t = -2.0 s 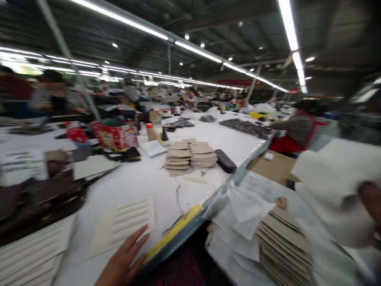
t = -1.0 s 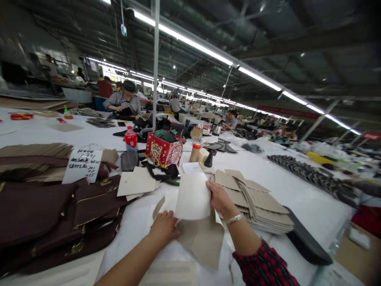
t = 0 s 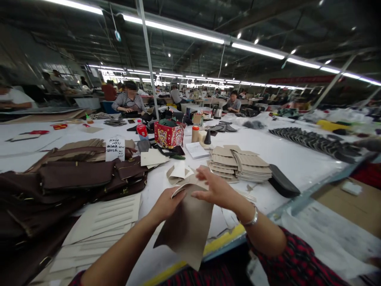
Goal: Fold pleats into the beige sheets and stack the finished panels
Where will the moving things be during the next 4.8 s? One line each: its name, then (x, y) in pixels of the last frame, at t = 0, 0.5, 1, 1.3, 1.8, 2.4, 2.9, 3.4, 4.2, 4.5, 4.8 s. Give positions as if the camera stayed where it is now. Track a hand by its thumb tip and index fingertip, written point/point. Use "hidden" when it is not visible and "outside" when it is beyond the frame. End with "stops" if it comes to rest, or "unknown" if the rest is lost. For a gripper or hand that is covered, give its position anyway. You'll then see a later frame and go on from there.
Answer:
beige rectangular sheet: (188, 222) (191, 197) (187, 202) (186, 198) (184, 204) (178, 207) (177, 209) (176, 209) (176, 211) stops
left hand: (186, 190)/(190, 190) (179, 216)/(183, 213) (174, 200)/(178, 200) (170, 204)/(169, 209) (164, 204)/(162, 213) (162, 213)/(160, 216) (160, 216)/(158, 217) (159, 217)/(157, 218) (159, 217)/(158, 218) (156, 222)/(154, 218) (152, 226)/(153, 220)
right hand: (196, 193)/(198, 178) (206, 179)/(206, 185) (204, 197)/(202, 200) (207, 199)/(214, 208) (201, 213)/(205, 220) (199, 222)/(205, 224) (198, 223)/(203, 226) (199, 225)/(203, 226) stops

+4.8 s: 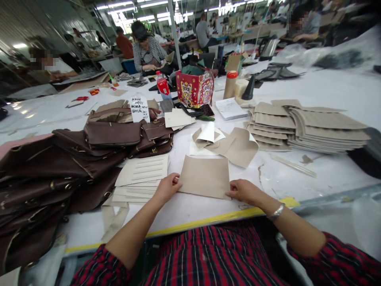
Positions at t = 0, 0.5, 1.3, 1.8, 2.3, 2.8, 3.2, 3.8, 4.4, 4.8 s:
left hand: (181, 184)/(181, 179) (180, 185)/(182, 176) (222, 205)/(230, 199) (231, 195)/(227, 198) (230, 195)/(231, 193) (225, 197)/(232, 194) (229, 193)/(227, 192) (228, 195)/(224, 193) stops
right hand: (228, 193)/(234, 195) (228, 193)/(234, 194) (229, 192)/(233, 193) (233, 189)/(233, 190) (229, 178)/(230, 177) (231, 179)/(230, 178) (232, 178)/(231, 178) (231, 171)/(231, 172) (232, 168)/(230, 168) (231, 167)/(229, 166)

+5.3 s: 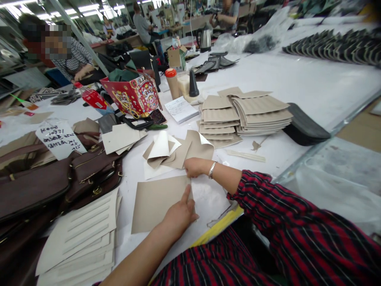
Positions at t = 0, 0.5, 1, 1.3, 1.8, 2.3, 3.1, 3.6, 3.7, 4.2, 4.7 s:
beige rectangular sheet: (161, 203) (160, 206) (160, 211) (159, 211) (159, 208) (157, 210) (160, 207) stops
left hand: (193, 217)/(191, 210) (165, 228)/(174, 220) (146, 243)/(153, 229) (130, 232)/(128, 217) (142, 246)/(152, 233) (145, 235)/(148, 231) (158, 228)/(155, 225) (169, 227)/(158, 217) (170, 226)/(161, 213) (154, 209)/(152, 207) (157, 207)/(157, 198)
right hand: (192, 176)/(191, 175) (192, 219)/(187, 216) (190, 239)/(179, 232) (162, 242)/(152, 235) (166, 242)/(156, 235) (181, 226)/(170, 222) (175, 228)/(173, 219) (172, 221)/(174, 211) (171, 219)/(170, 208) (170, 208)/(173, 199) (169, 203)/(169, 194)

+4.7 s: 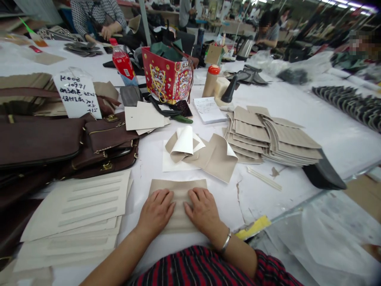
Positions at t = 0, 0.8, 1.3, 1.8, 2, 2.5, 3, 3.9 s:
beige rectangular sheet: (179, 205) (179, 204) (179, 203) (181, 204) (182, 203) (183, 204) (183, 205) (187, 204)
left hand: (173, 203)/(174, 194) (177, 196)/(178, 186) (191, 200)/(193, 187) (203, 204)/(204, 188) (203, 204)/(204, 188) (202, 205)/(204, 188) (202, 205)/(204, 189) (209, 189)/(208, 190)
right hand: (187, 203)/(188, 194) (183, 194)/(181, 187) (210, 182)/(207, 178) (206, 181)/(209, 182) (207, 181)/(210, 183) (212, 180)/(212, 174) (215, 186)/(213, 177) (214, 202)/(209, 190)

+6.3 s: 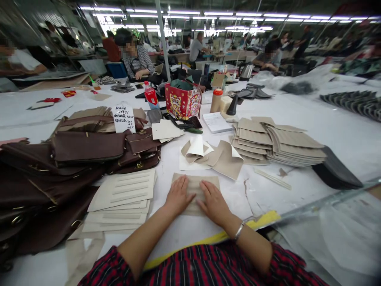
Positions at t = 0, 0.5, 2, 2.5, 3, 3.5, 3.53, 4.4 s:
flat cream creasing tool: (273, 179) (273, 179) (273, 179) (273, 179) (273, 179) (273, 179) (273, 179) (223, 171)
left hand: (193, 194)/(189, 180) (189, 202)/(186, 186) (194, 194)/(198, 188) (212, 178)/(212, 179) (215, 178)/(212, 178) (218, 176)/(214, 176) (218, 175)/(214, 175) (203, 205)/(199, 185)
right hand: (199, 201)/(200, 186) (191, 207)/(195, 186) (209, 192)/(209, 182) (212, 193)/(210, 183) (212, 193)/(210, 184) (240, 188)/(235, 180) (249, 185)/(244, 176) (212, 171)/(214, 175)

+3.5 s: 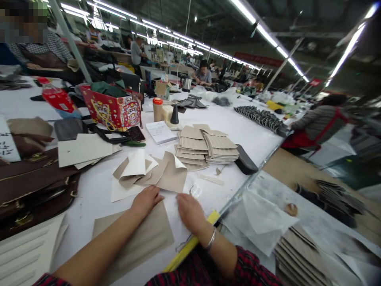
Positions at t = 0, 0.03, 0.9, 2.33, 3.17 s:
beige rectangular sheet: (136, 238) (135, 239) (135, 236) (118, 256) (115, 256)
flat cream creasing tool: (211, 180) (211, 180) (164, 189) (166, 254) (74, 251)
left hand: (163, 194)/(158, 195) (162, 193)/(159, 194) (144, 241)/(138, 214) (107, 252)/(113, 229) (105, 280)/(67, 262)
right hand: (184, 202)/(179, 193) (191, 195)/(187, 187) (151, 193)/(156, 196) (142, 263)/(145, 253) (54, 281)/(55, 275)

